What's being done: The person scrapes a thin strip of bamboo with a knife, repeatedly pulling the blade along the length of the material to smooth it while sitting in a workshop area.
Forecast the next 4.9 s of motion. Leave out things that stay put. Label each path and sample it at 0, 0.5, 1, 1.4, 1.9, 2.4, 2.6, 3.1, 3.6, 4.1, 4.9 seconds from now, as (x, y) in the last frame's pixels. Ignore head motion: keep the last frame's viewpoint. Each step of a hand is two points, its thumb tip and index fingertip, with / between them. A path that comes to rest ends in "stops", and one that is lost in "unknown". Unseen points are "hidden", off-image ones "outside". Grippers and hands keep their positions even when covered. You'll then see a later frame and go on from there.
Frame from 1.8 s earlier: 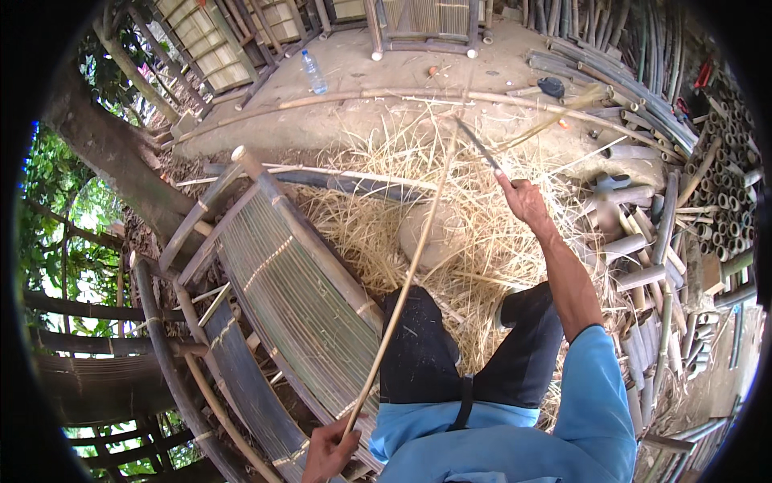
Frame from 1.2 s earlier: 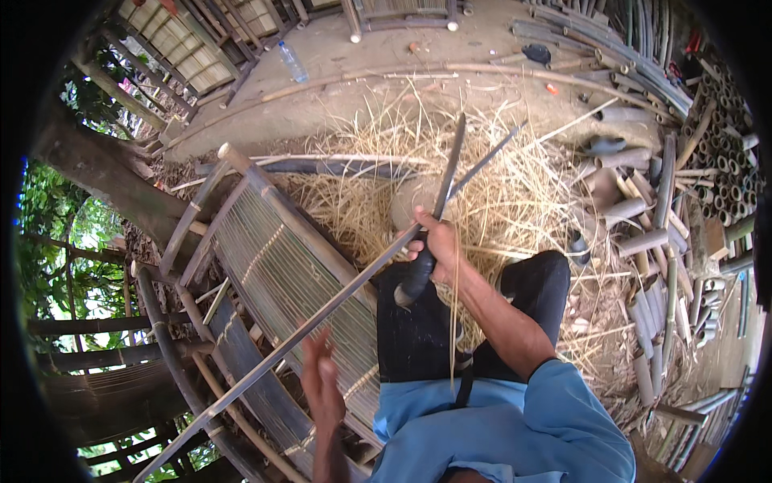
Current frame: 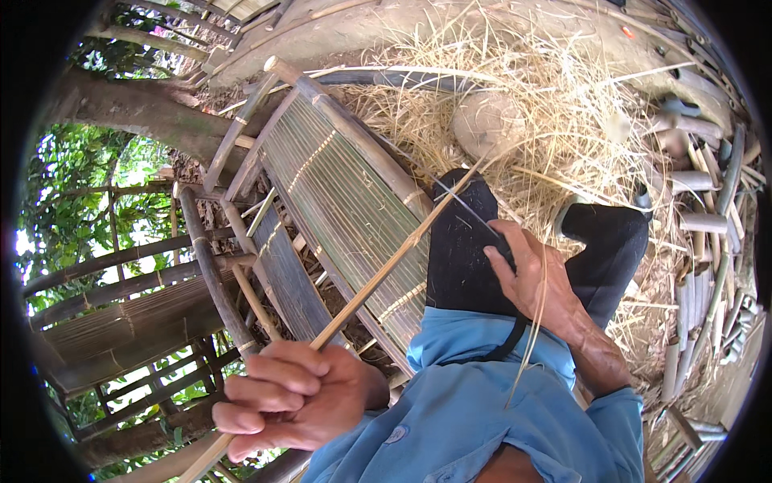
long thin bamboo strip: (376, 278) (407, 259) (414, 259) (413, 253) (407, 248) (420, 249) (427, 254) (419, 261) (415, 262) (401, 266) (416, 252)
long knife with dark handle: (473, 215) (354, 260) (363, 293) (416, 225) (506, 198) (490, 203) (387, 282) (401, 257) (459, 211) (510, 190) (387, 270)
left hand: (235, 463)/(249, 423) (241, 460)/(285, 426) (248, 472)/(293, 439) (246, 463)/(292, 434) (225, 449)/(256, 414) (257, 470)/(286, 443) outside/(310, 457) outside/(304, 455) outside/(309, 452) (249, 474)/(286, 444) (262, 471)/(280, 449)
right hand: (492, 253)/(496, 223) (450, 307)/(457, 288) (451, 326)/(443, 312) (468, 285)/(464, 272) (524, 201)/(525, 192) (504, 233)/(513, 223) (470, 316)/(469, 300) (477, 306)/(470, 289) (490, 240)/(496, 234) (527, 202)/(528, 191) (470, 295)/(472, 287)

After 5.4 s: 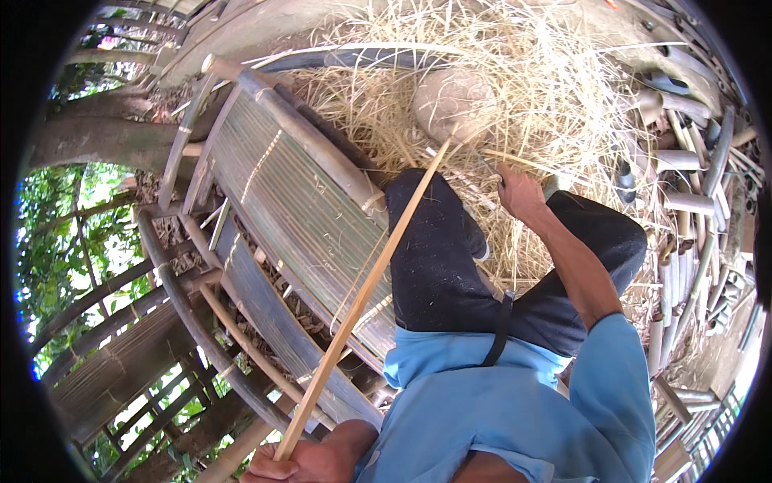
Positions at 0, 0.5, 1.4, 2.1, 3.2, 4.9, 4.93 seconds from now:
long thin bamboo strip: (359, 304) (376, 311) (370, 278) (358, 275) (368, 217) (355, 186) (356, 184)
long knife with dark handle: (485, 164) (333, 393) (419, 190) (386, 240) (518, 122) (406, 144) (422, 138)
left hand: outside outside outside outside (146, 482)/outside (108, 295)/(163, 283) (108, 292)/(166, 282)
right hand: (499, 186)/(503, 175) (441, 361)/(432, 350) (462, 221)/(468, 219) (454, 234)/(461, 227) (498, 150)/(512, 149) (445, 162)/(458, 156) (447, 160)/(460, 155)

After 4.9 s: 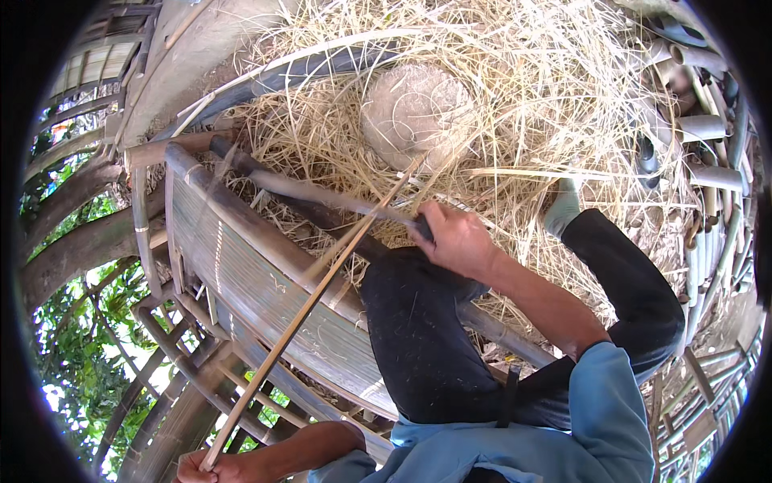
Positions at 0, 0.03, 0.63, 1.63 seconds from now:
long knife with dark handle: (362, 208) (382, 193) (432, 157) (409, 180)
right hand: (419, 220)/(434, 205) (421, 216)/(437, 202) (459, 191)/(471, 182) (448, 206)/(456, 194)

